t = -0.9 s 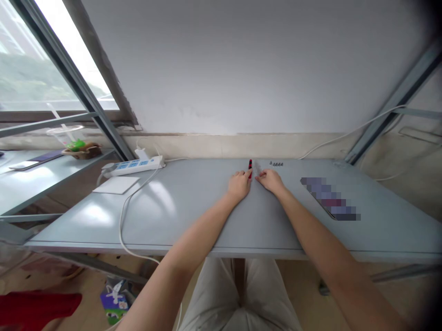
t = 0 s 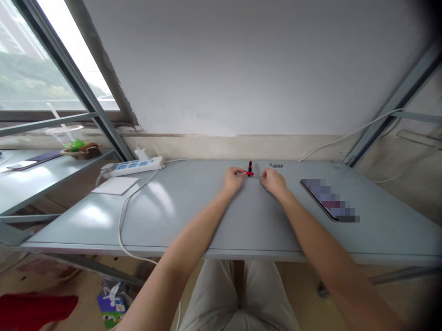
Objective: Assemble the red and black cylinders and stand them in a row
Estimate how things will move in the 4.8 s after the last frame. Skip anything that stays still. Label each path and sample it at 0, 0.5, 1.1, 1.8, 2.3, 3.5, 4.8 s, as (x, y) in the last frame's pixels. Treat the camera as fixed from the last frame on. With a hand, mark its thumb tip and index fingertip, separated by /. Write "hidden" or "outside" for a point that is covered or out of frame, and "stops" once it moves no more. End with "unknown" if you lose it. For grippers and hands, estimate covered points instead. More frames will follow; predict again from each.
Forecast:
red cylinder: (250, 175) (251, 175) (251, 176) (245, 171) (214, 165) stops
left hand: (245, 173)/(245, 173) (247, 174)/(247, 174) (249, 176)/(248, 177) (251, 174)/(250, 177) (217, 168)/(216, 170) (248, 177)/(249, 165) (241, 173)/(239, 173)
right hand: (262, 179)/(262, 178) (262, 179)/(262, 177) (257, 179)/(254, 174) (250, 178)/(249, 176) (257, 177)/(256, 178) stops

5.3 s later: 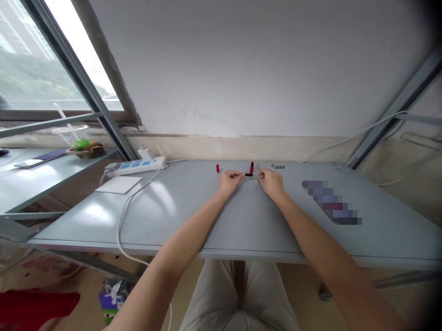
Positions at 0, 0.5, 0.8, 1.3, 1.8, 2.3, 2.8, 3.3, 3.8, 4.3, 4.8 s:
black cylinder: (249, 175) (249, 176) (250, 176) (251, 174) (232, 169) stops
red cylinder: (251, 169) (251, 169) (251, 169) (251, 169) (251, 169) (251, 169) (251, 169) (251, 169) (251, 170) (245, 176) (245, 174)
left hand: (245, 175)/(244, 176) (245, 176)/(244, 177) (246, 176)/(245, 177) (230, 179)/(226, 182) (222, 174)/(218, 171) (225, 175)/(223, 175) (224, 177)/(222, 174) (247, 180)/(252, 169) (248, 172)/(251, 172) (241, 176)/(241, 174) (241, 175)/(241, 175)
right hand: (260, 178)/(259, 176) (254, 179)/(252, 175) (253, 179)/(251, 175) (252, 181)/(252, 181) (231, 176)/(232, 176) (229, 174)/(230, 173) (232, 175)/(233, 172) (260, 182)/(259, 178) (256, 182)/(255, 177) (253, 181)/(252, 177) (261, 170)/(260, 172)

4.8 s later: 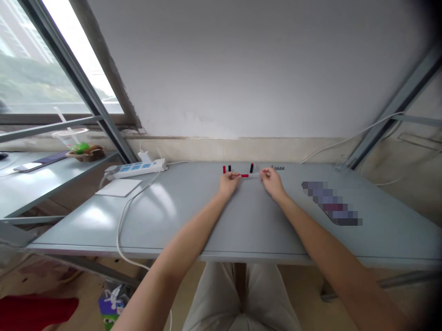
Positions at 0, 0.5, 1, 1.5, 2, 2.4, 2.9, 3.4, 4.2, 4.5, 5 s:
red cylinder: (245, 176) (247, 176) (248, 178) (248, 175) (236, 171) stops
black cylinder: (251, 170) (251, 170) (251, 170) (251, 170) (251, 170) (251, 170) (251, 170) (249, 173) (244, 177) (243, 175) (246, 177)
left hand: (241, 177)/(241, 176) (244, 176)/(244, 176) (245, 177)/(245, 176) (234, 168)/(236, 171) (223, 167)/(225, 170) (224, 167)/(226, 170) (249, 187)/(252, 176) (251, 175)/(253, 165) (240, 180)/(240, 180) (239, 177)/(239, 177) (242, 178)/(243, 178)
right hand: (261, 172)/(260, 173) (257, 171)/(258, 174) (251, 180)/(251, 178) (248, 182)/(249, 181) (236, 176)/(236, 176) (237, 176)/(238, 174) (262, 177)/(261, 177) (259, 180)/(254, 176) (255, 178)/(253, 176) (260, 168)/(260, 171) (254, 170)/(255, 174)

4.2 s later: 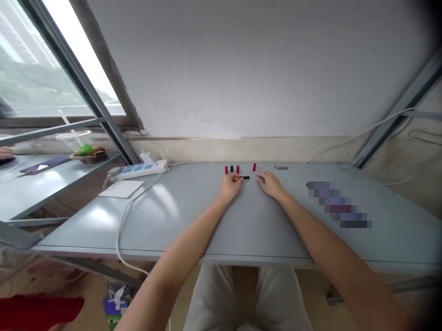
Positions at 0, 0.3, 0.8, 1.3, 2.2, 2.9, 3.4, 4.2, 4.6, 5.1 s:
red cylinder: (255, 167) (255, 167) (255, 167) (255, 167) (255, 167) (255, 167) (255, 167) (250, 181) stops
right hand: (258, 179)/(256, 176) (263, 168)/(263, 171) (257, 170)/(258, 174) (251, 178)/(253, 179) (245, 176)/(245, 175) (252, 175)/(252, 176) (253, 172)/(259, 170) (250, 184)/(251, 186) (251, 182)/(249, 181) (257, 180)/(255, 178)

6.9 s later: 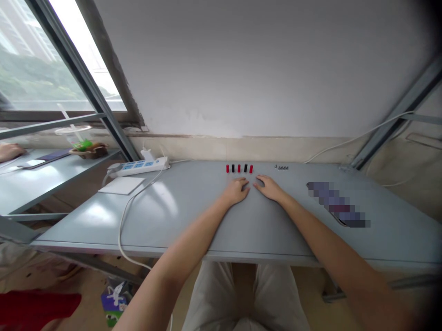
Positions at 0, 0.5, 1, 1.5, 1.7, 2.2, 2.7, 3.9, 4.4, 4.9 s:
red cylinder: (251, 169) (251, 169) (251, 169) (251, 169) (251, 169) (251, 169) (249, 179) (251, 176) (257, 165) (254, 166)
left hand: (249, 188)/(251, 183) (249, 188)/(252, 183) (249, 188)/(251, 183) (249, 187)/(250, 182) (248, 187)/(249, 182) (242, 182)/(245, 180) (246, 178)/(248, 177) (247, 180)/(247, 176) stops
right hand: (254, 183)/(253, 177) (254, 184)/(253, 178) (254, 184)/(253, 178) (254, 183)/(254, 178) (254, 179)/(257, 176) (249, 174)/(251, 173) (250, 182)/(250, 182) (250, 179)/(250, 181) (255, 169)/(256, 170) (257, 170)/(256, 170)

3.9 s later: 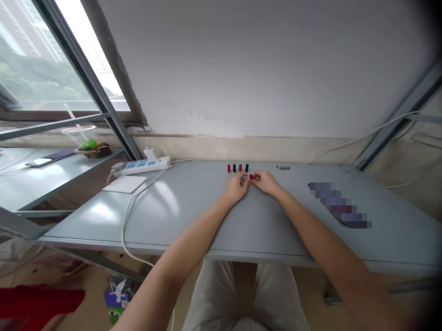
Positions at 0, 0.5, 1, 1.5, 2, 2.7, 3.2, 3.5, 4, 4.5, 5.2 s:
black cylinder: (247, 167) (247, 167) (247, 167) (247, 167) (249, 171) (252, 176) (253, 175) (252, 174) (248, 172) (245, 171) (255, 172)
red cylinder: (252, 177) (258, 165) stops
left hand: (248, 180)/(248, 177) (247, 183)/(250, 184) (248, 184)/(251, 184) (247, 183)/(250, 181) (247, 178)/(246, 161) (248, 175)/(250, 173) (248, 176)/(250, 173) (248, 175)/(249, 173) (246, 170)/(246, 173) (248, 173)/(245, 176) (256, 175)/(256, 174)
right hand: (251, 180)/(252, 181) (257, 169)/(258, 170) (258, 170)/(257, 170) (260, 173)/(261, 174) (260, 178)/(259, 181) (258, 171)/(258, 181) (256, 171)/(256, 175) (256, 170)/(255, 172) (255, 176)/(252, 175) (259, 179)/(257, 177) (260, 172)/(260, 173)

